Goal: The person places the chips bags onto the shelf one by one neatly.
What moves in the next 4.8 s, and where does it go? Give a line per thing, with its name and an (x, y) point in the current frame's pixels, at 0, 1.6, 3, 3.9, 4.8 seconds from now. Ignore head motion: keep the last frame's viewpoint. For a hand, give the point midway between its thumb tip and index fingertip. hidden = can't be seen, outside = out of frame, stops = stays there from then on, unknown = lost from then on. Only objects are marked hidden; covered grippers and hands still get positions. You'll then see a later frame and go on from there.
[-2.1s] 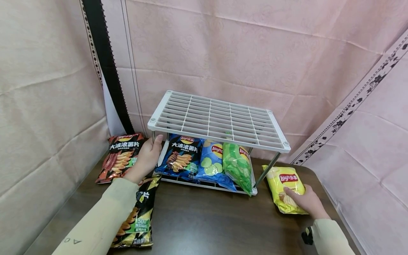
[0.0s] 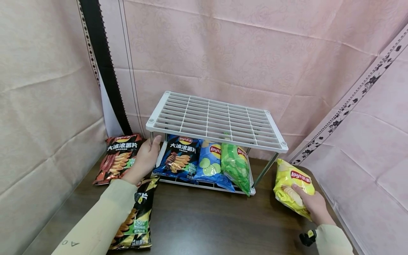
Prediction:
yellow chips bag: (294, 188) (316, 130) (260, 117) stops
right hand: (300, 189) (321, 132) (272, 110) (268, 111) (297, 122)

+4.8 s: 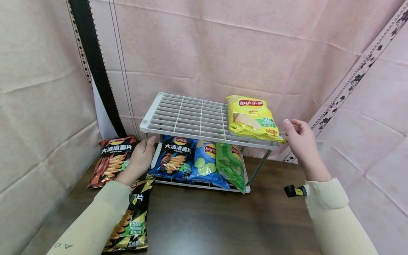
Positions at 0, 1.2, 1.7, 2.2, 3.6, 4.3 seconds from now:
black and yellow chips bag: (129, 216) (129, 216) (129, 216) (126, 215) (134, 216) (141, 217)
left hand: (151, 146) (132, 168) (113, 191) (109, 199) (117, 205) (124, 205)
right hand: (288, 120) (258, 165) (250, 166) stops

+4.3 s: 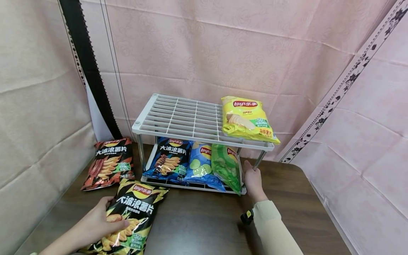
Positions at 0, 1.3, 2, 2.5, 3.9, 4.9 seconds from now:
black and yellow chips bag: (129, 220) (155, 207) (159, 170) (165, 134) (206, 105) (210, 111)
left hand: (117, 207) (143, 197) (142, 165) (147, 133) (194, 99) (196, 103)

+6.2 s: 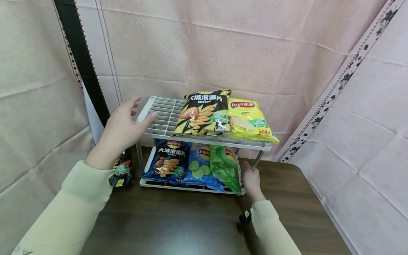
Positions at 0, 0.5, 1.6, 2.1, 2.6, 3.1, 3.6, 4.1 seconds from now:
black and red chips bag: (120, 167) (120, 167) (111, 166) stops
left hand: (145, 103) (113, 112) (101, 154) (102, 165) stops

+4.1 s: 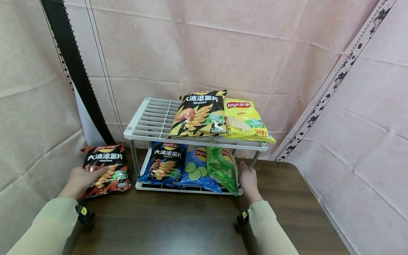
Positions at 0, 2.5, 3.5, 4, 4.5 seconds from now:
black and red chips bag: (105, 170) (111, 110) (148, 106) (154, 106) hidden
left hand: (94, 169) (100, 111) (132, 101) (135, 97) unknown

